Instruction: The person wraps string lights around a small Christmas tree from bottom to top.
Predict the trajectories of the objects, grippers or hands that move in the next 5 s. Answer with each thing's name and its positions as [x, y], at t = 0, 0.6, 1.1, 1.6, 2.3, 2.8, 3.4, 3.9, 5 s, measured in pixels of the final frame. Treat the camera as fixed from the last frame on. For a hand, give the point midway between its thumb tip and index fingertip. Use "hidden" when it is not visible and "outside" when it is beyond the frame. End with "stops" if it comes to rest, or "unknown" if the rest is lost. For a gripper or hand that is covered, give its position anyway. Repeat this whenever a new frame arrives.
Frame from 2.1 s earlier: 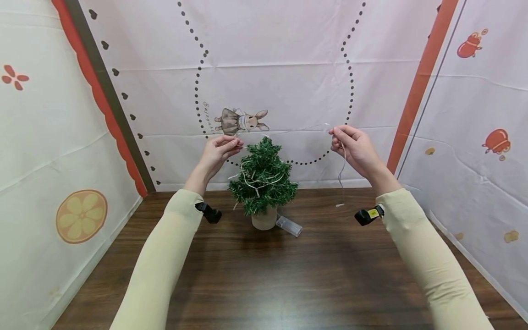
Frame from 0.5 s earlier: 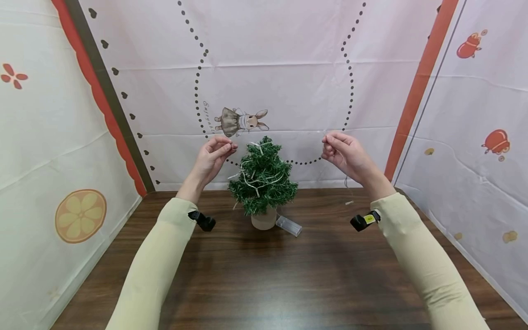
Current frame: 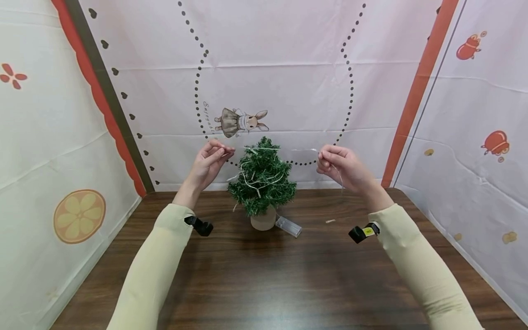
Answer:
white string lights: [260, 178] [264, 173] [264, 175] [265, 176] [268, 177] [247, 178] [254, 179] [281, 179] [275, 176]
left hand: [218, 149] [217, 156] [223, 166] [235, 174] [261, 164] [309, 159] [330, 154] [321, 150] [299, 131]
right hand: [319, 157] [315, 178] [326, 186] [344, 176] [348, 163] [341, 163] [339, 161] [339, 159] [341, 164]

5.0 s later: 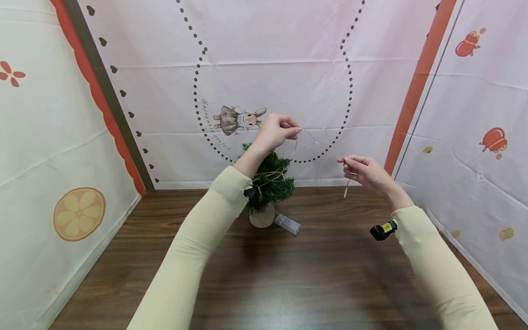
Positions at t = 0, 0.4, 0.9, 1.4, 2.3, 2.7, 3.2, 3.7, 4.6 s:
white string lights: [274, 174] [268, 174] [266, 172] [265, 172] [263, 171] stops
left hand: [298, 129] [280, 120] [263, 124] [252, 131] [244, 138] [235, 144] [227, 149] [228, 154] [233, 159]
right hand: [340, 162] [341, 153] [324, 145] [309, 143] [290, 143] [286, 147] [282, 147] [285, 145] [298, 165]

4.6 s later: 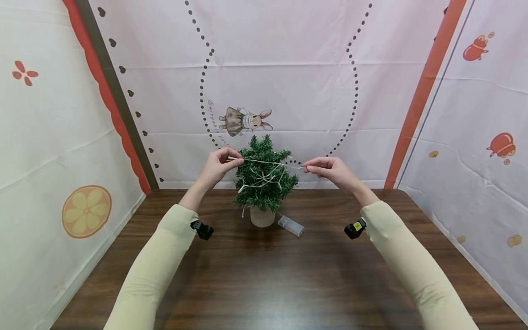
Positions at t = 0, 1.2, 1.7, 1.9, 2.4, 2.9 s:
right hand: [303, 167] [288, 166] [286, 167] [285, 169] [283, 171] [284, 173]

